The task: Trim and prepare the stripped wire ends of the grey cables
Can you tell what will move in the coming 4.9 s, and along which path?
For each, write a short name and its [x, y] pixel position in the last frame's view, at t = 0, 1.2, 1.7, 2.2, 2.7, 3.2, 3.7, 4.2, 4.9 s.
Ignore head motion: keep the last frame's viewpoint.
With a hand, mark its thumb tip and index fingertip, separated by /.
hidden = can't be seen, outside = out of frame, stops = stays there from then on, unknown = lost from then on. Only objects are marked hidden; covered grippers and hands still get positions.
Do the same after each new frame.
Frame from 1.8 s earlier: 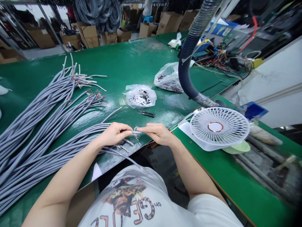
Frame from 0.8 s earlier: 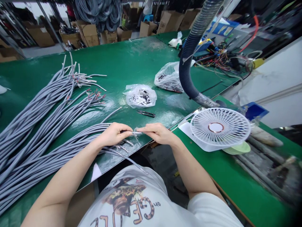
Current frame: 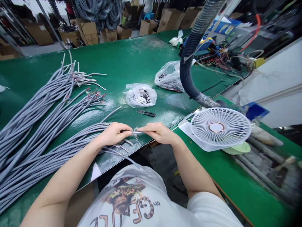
thin black pick tool: [137, 131] [137, 133] [137, 132] [139, 129] [139, 129] [138, 129] [138, 129] [134, 126] [138, 126]
grey cable: [132, 132] [133, 134] [133, 133] [131, 130] [130, 130] [132, 128] [130, 124] [129, 123] [129, 133]
left hand: [132, 133]/[133, 134] [133, 135]/[135, 137] [132, 133]/[135, 134] [129, 131]/[131, 128] [129, 131]/[129, 130] [129, 129]/[133, 130] [127, 125]/[132, 121] [128, 124]/[132, 118] [128, 133]/[130, 112]
right hand: [144, 130]/[137, 131] [143, 133]/[136, 134] [142, 132]/[135, 133] [144, 129]/[140, 131] [142, 130]/[142, 133] [139, 129]/[139, 131] [137, 133]/[135, 130] [135, 125]/[131, 126] [132, 139]/[127, 129]

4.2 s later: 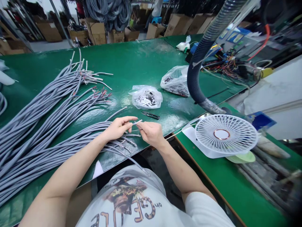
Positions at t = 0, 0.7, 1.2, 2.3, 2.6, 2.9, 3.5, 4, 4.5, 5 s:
thin black pick tool: [139, 127] [148, 132] [145, 133] [150, 124] [154, 117] [145, 123] [130, 121] [149, 107] [138, 119] [143, 122]
grey cable: [134, 124] [134, 133] [132, 125] [127, 116] [124, 112] [125, 113] [124, 112] [125, 112] [130, 117] [137, 126]
left hand: [133, 124]/[137, 119] [134, 133]/[136, 113] [131, 128]/[134, 110] [126, 118]/[130, 106] [124, 115]/[126, 102] [125, 115]/[126, 102] [125, 114]/[128, 105] [126, 115]/[129, 107] [132, 118]/[132, 117] [139, 127]/[138, 128]
right hand: [140, 126]/[136, 127] [138, 139]/[133, 129] [131, 122]/[135, 127] [130, 117]/[126, 117] [137, 111]/[133, 109] [126, 115]/[125, 112] [130, 113]/[128, 117] [143, 106]/[141, 111] [139, 117]/[136, 118] [149, 118]/[147, 115]

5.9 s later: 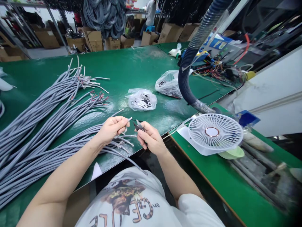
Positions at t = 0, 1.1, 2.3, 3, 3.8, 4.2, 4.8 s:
black thread snips: [139, 127] [149, 113] [146, 122] [143, 122] [145, 123] [141, 117] [143, 116]
grey cable: [127, 120] [131, 125] [132, 126] [134, 132] [132, 124] [131, 123] [131, 122]
left hand: [130, 119]/[128, 127] [133, 122]/[130, 131] [134, 126]/[132, 126] [136, 136]/[134, 137] [132, 126]/[133, 126] [132, 125]/[130, 127] [131, 123]/[130, 125]
right hand: [138, 130]/[138, 133] [149, 116]/[148, 118] [134, 128]/[135, 129] [135, 125]/[135, 129] [135, 123]/[136, 129] [133, 118]/[134, 120] [139, 116]/[134, 122]

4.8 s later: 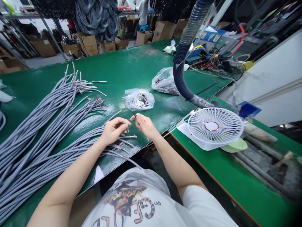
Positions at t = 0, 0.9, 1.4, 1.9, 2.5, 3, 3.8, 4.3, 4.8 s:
black thread snips: [135, 117] [136, 130] [132, 132] [144, 118] [147, 124] [140, 129] [138, 131] [138, 131] [137, 133]
grey cable: [128, 123] [127, 126] [129, 129] [133, 126] [129, 127] [126, 133] [126, 134] [126, 135] [127, 138]
left hand: [128, 124]/[128, 126] [129, 124]/[128, 126] [131, 126]/[129, 128] [133, 129]/[132, 128] [132, 130]/[128, 128] [126, 137]/[125, 138] [125, 135]/[123, 137] [126, 138]/[124, 138] [129, 142]/[123, 143]
right hand: [136, 116]/[132, 123] [131, 131]/[132, 136] [133, 132]/[138, 140] [135, 115]/[136, 119] [138, 125]/[137, 126] [128, 133]/[128, 135] [129, 134]/[129, 135] [130, 134]/[129, 137] [129, 136]/[129, 139]

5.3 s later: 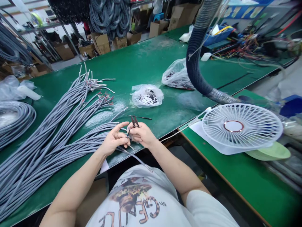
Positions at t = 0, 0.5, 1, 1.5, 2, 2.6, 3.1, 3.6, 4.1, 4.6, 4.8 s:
black thread snips: [135, 123] [131, 132] [130, 139] [130, 138] [130, 141] [133, 143] [137, 142] [160, 133] [157, 138] [148, 138] [146, 141]
grey cable: [128, 136] [127, 137] [129, 139] [128, 141] [125, 139] [129, 141] [132, 140] [131, 156] [132, 160] [131, 148] [130, 144]
left hand: [128, 141]/[128, 124] [129, 141]/[130, 135] [130, 145]/[132, 137] [126, 143]/[126, 139] [123, 140]/[125, 137] [129, 138]/[130, 140] [132, 137]/[132, 138] [145, 95]/[142, 89] [128, 161]/[130, 156] [131, 151]/[132, 150] [130, 146]/[131, 146]
right hand: [129, 132]/[130, 132] [135, 129]/[132, 134] [133, 142]/[130, 143] [134, 142]/[129, 140] [131, 144]/[131, 145] [134, 144]/[138, 149] [136, 145]/[136, 149] [155, 136]/[151, 134] [148, 140]/[145, 143] [136, 142]/[135, 142] [135, 142]/[133, 143]

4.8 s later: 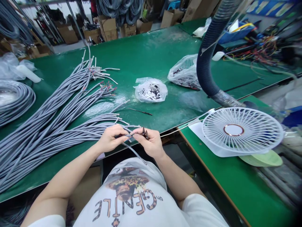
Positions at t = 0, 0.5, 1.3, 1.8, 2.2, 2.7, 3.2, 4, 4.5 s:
black thread snips: [145, 134] [144, 124] [153, 110] [161, 108] stops
thin black pick tool: [141, 112] [141, 112] [141, 112] [137, 109] [147, 107] [143, 117] [132, 123] [130, 124] [125, 127]
grey cable: [129, 136] [128, 128] [129, 127] [129, 127] [129, 127] [129, 127] hidden hidden hidden
grey cable: hidden hidden [101, 117] [100, 116] [94, 100] [125, 119] [124, 117] [126, 122] [125, 119]
left hand: [128, 138]/[129, 138] [131, 135]/[130, 135] [99, 121]/[99, 120] [97, 119]/[96, 115] [88, 103]/[89, 102] [122, 118]/[123, 122] [121, 118]/[125, 121] [124, 122]/[126, 125] [123, 120]/[125, 124]
right hand: [134, 134]/[131, 134] [132, 125]/[130, 128] [150, 111]/[150, 108] [145, 112]/[142, 110] [149, 109]/[149, 112] [147, 123]/[141, 118] [136, 128]/[130, 121] [134, 127]/[129, 124] [128, 132]/[122, 131]

